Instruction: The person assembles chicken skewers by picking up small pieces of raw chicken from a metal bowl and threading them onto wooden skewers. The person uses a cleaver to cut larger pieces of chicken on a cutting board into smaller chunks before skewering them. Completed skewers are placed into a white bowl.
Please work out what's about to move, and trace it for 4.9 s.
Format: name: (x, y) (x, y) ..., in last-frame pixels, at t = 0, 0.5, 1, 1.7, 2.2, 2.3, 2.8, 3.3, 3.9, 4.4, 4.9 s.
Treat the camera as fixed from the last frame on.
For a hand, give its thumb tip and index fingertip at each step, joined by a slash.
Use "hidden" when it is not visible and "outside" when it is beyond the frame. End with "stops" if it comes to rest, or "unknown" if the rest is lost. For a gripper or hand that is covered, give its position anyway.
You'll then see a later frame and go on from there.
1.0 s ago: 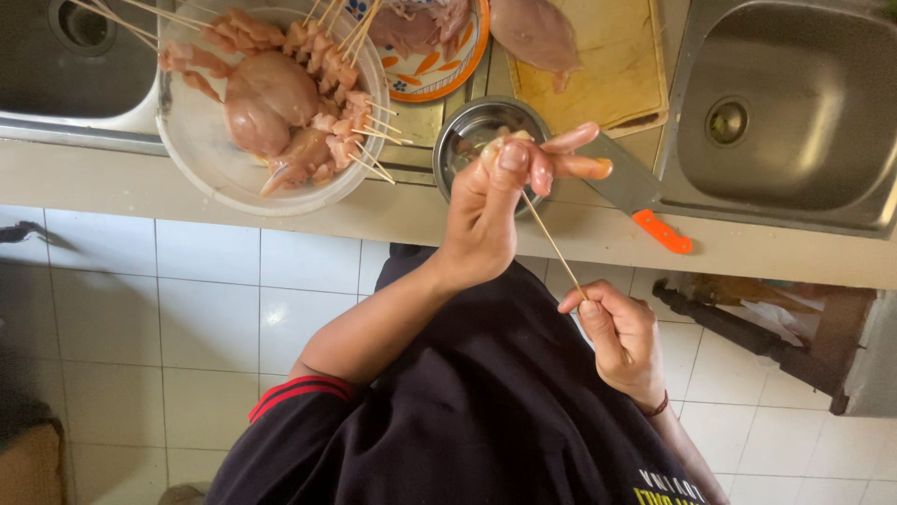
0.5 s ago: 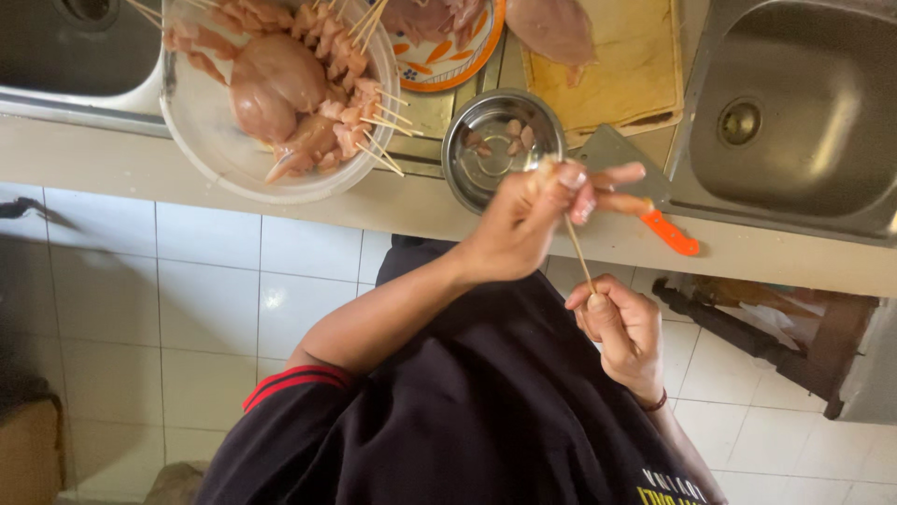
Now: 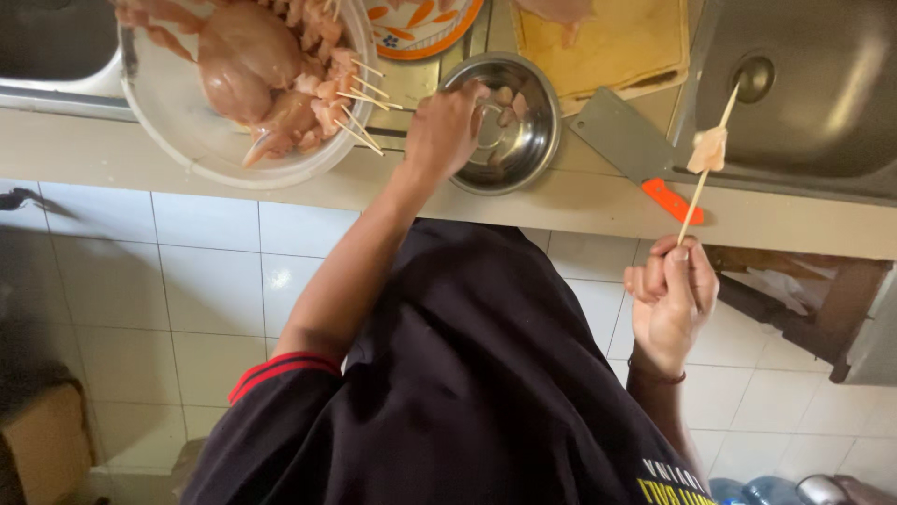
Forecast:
wooden skewer: (704, 174) (674, 178) (609, 205) (589, 212) (583, 208) (591, 212) (662, 184) (651, 201) (629, 243) (619, 239) (616, 217)
yellowish raw chicken piece: (708, 150) (675, 156) (604, 183) (578, 188) (574, 182) (581, 180) (660, 159) (646, 179) (606, 225) (593, 222) (598, 205)
pale raw chicken piece: hidden hidden (555, 92) (561, 129) (567, 141) (576, 138) (670, 117) (650, 138) (580, 200) (565, 203) (572, 175)
pink raw chicken piece: hidden hidden hidden hidden hidden hidden hidden (529, 91) (546, 182) (527, 170) (511, 159)
left hand: (488, 111)/(492, 95) (510, 96)/(498, 83) (541, 97)/(567, 83) (548, 130)/(574, 128) (560, 145)/(583, 145) (567, 149)/(588, 141) (518, 107)/(500, 97) (532, 99)/(526, 86) (540, 189)/(552, 164) (507, 206)/(530, 184) (458, 195)/(499, 146)
right hand: (679, 249)/(656, 255) (662, 251)/(638, 258) (625, 270)/(603, 274) (611, 273)/(589, 277) (596, 268)/(574, 273) (602, 265)/(580, 270) (655, 255)/(631, 262) (655, 267)/(632, 273) (692, 295)/(673, 295) (696, 286)/(678, 284) (673, 264)/(660, 276)

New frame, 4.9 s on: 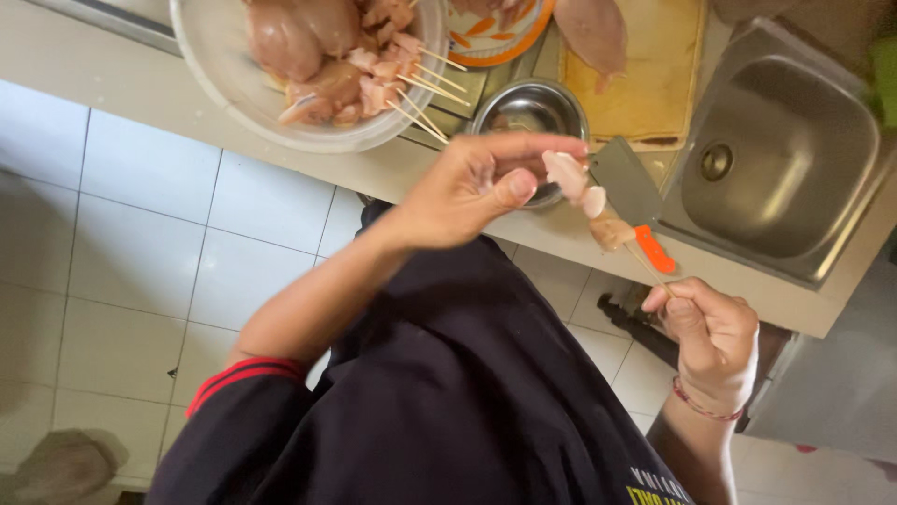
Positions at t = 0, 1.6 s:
left hand: (546, 192)/(583, 157) (163, 140)/(201, 115)

